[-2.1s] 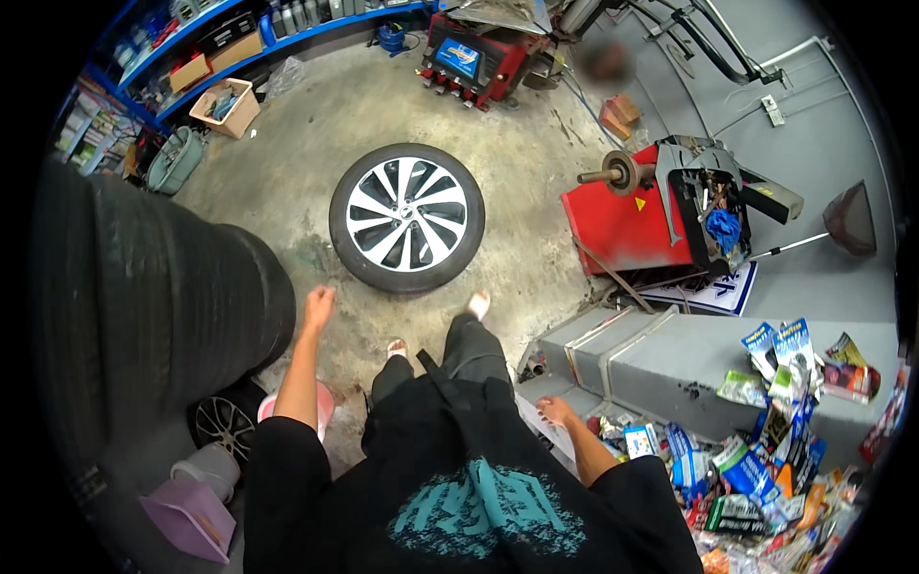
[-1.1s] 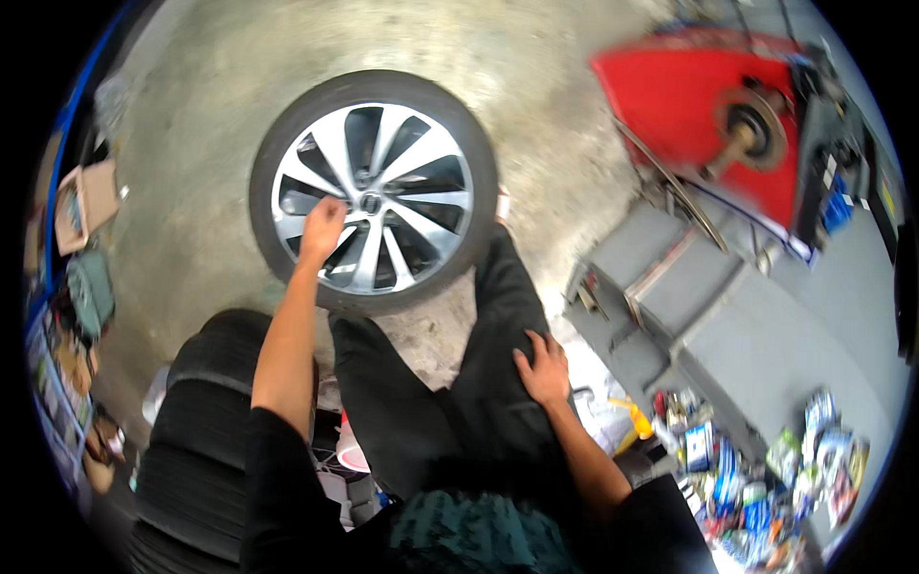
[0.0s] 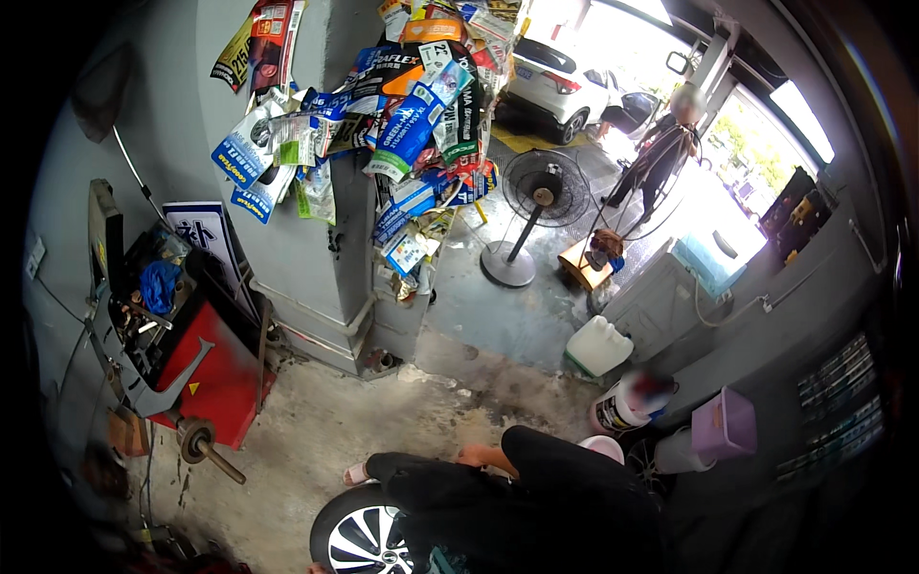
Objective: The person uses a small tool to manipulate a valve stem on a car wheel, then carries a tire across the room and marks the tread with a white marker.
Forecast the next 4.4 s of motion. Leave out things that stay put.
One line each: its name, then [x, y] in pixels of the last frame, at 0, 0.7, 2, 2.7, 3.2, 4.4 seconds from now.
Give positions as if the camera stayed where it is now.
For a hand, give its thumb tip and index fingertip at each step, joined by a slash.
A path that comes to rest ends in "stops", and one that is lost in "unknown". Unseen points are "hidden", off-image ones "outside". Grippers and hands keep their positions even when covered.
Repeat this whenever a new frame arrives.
left hand: [330, 548]/[333, 551] [360, 545]/[364, 550] outside/[491, 573] outside outside outside
right hand: [453, 461]/[461, 465] [413, 466]/[416, 464] [399, 479]/[401, 475] [412, 488]/[395, 478] [398, 479]/[383, 474] [390, 477]/[380, 473]

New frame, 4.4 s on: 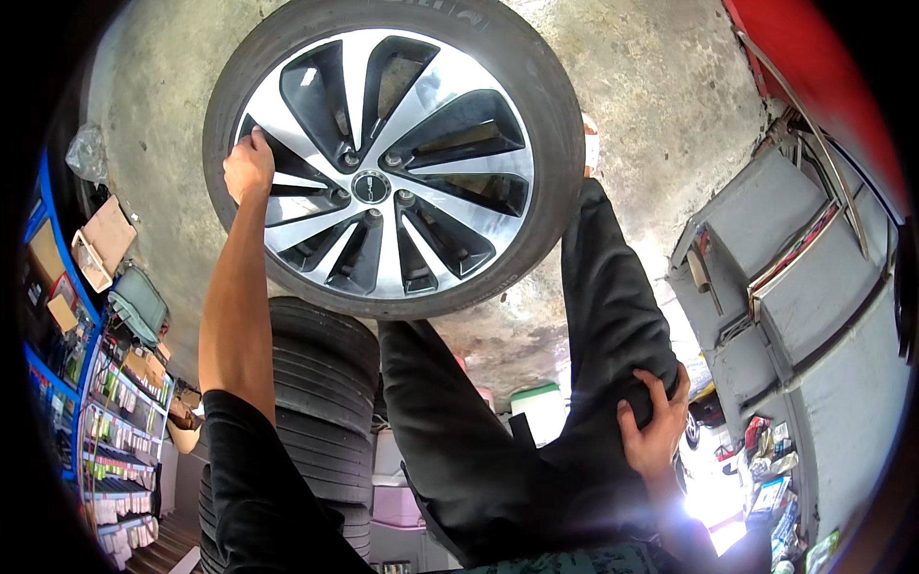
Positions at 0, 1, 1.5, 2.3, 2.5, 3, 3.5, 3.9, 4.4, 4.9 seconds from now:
left hand: [263, 132]/[253, 145] [267, 130]/[253, 139] [261, 130]/[256, 144] [256, 128]/[264, 150] [267, 148]/[280, 165] [518, 403]/[513, 389] [206, 444]/[219, 460] [119, 429]/[118, 419] unknown
right hand: [628, 407]/[643, 374] [626, 406]/[642, 373] [628, 404]/[643, 371] [629, 401]/[644, 370] [625, 400]/[642, 369] [594, 357]/[608, 334] [542, 480]/[552, 451] [456, 507]/[465, 489] unknown

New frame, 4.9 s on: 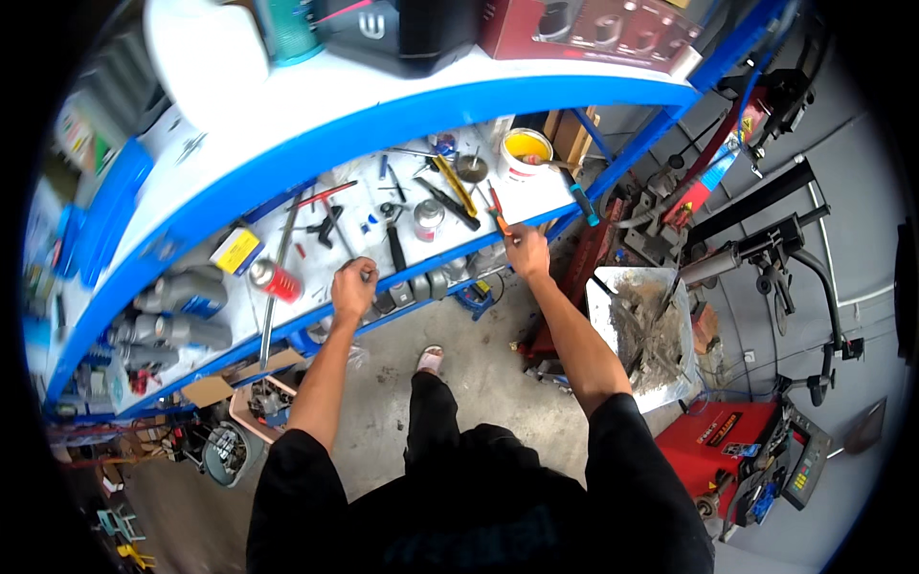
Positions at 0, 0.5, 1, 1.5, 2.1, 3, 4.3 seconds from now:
red-handled valve core tool: [494, 198] [516, 206] [539, 214] [560, 528] [533, 551] [519, 521] [532, 517]
left hand: [376, 271]/[374, 265] [361, 272]/[357, 259] [431, 374]/[433, 368] [457, 448]/[443, 439] [484, 511]/[484, 491] [482, 496]/[482, 494] [494, 502]/[497, 503]
right hand: [507, 237]/[509, 230] [494, 204]/[499, 204] [531, 226]/[534, 230] [545, 527]/[546, 521] [534, 554]/[527, 545] [518, 523]/[516, 518] [527, 517]/[528, 516]

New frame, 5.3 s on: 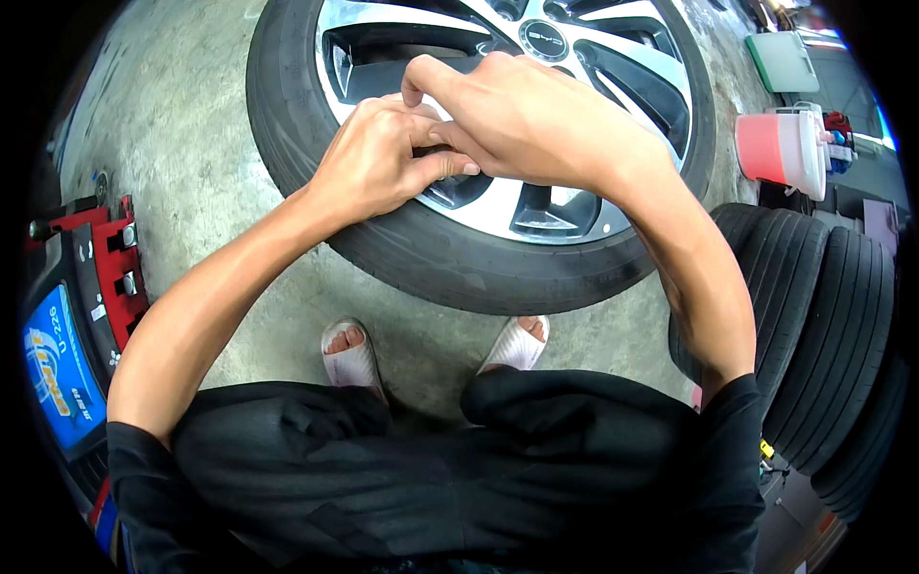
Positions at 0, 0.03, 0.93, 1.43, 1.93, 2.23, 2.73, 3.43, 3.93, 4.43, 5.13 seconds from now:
red-handled valve core tool: hidden hidden hidden [447, 153] [453, 158] [452, 157] [457, 155] [468, 141] [462, 148] [456, 156] [464, 137]
left hand: [465, 170]/[462, 148] [464, 170]/[461, 148] [464, 172]/[448, 146] [456, 171]/[445, 144] [445, 175]/[447, 142] [433, 175]/[439, 150] [431, 170]/[439, 151] [434, 175]/[447, 155] [433, 171]/[446, 153] stops
right hand: [438, 129]/[427, 89] [438, 130]/[427, 91] [449, 141]/[419, 106] [442, 144]/[405, 97] [453, 138]/[402, 100] [458, 132]/[404, 98] [458, 130]/[404, 93] [457, 133]/[425, 108] [454, 134]/[442, 112] [472, 133]/[440, 100] [475, 133]/[472, 124]

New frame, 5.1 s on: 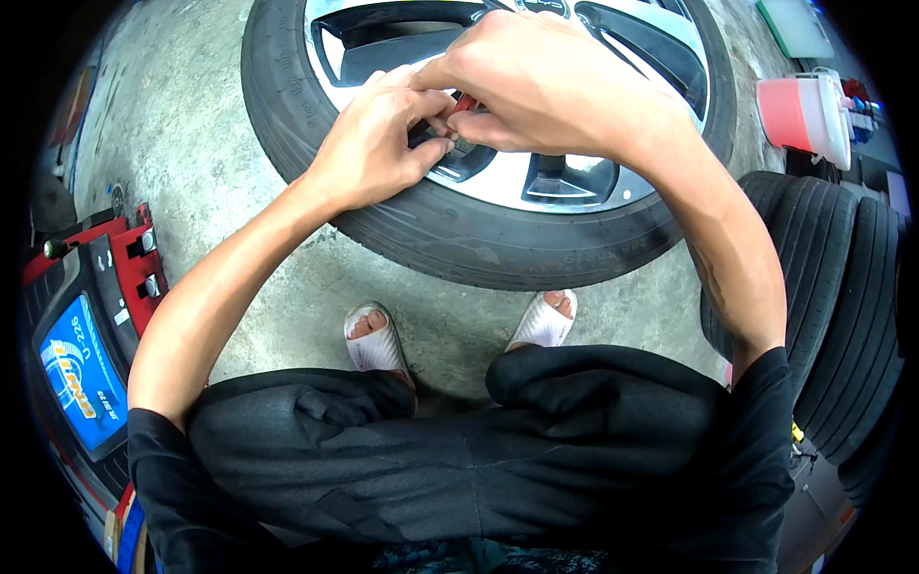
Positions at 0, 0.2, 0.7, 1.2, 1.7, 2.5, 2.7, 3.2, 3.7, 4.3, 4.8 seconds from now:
red-handled valve core tool: [464, 105] [467, 102] [476, 97] [476, 99] [473, 103] [468, 112] [462, 117] stops
right hand: [474, 100]/[471, 90] [475, 98]/[476, 88] [473, 96]/[509, 82] [480, 98]/[515, 86] [481, 101]/[484, 89] [481, 109]/[487, 93] [476, 114]/[483, 93] [472, 117]/[484, 99] [472, 113]/[483, 101] [485, 116]/[489, 105] [484, 115]/[488, 105]

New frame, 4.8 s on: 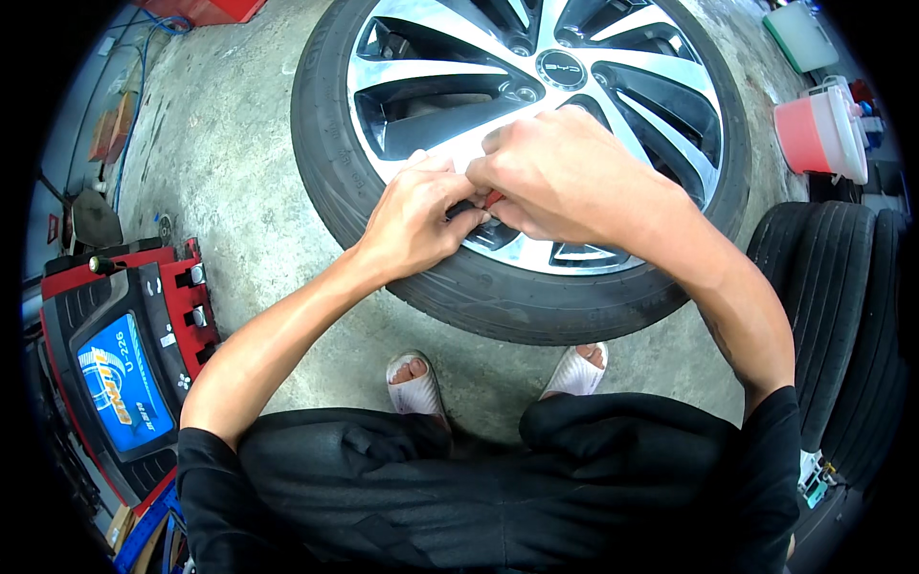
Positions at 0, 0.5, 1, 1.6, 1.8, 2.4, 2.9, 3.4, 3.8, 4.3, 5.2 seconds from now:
red-handled valve core tool: [492, 198] [495, 183] [493, 181] [502, 172] [501, 171] [500, 167] [504, 165] [507, 172] [508, 175] [504, 180] [496, 188]
right hand: [513, 189]/[515, 180] [469, 180]/[459, 166] [469, 186]/[466, 172] [476, 173]/[473, 155] [477, 172]/[472, 156] [476, 170]/[476, 157] [490, 170]/[478, 153] [510, 176]/[480, 154] [510, 180]/[482, 154] [503, 188]/[482, 160] [498, 184]/[489, 171]

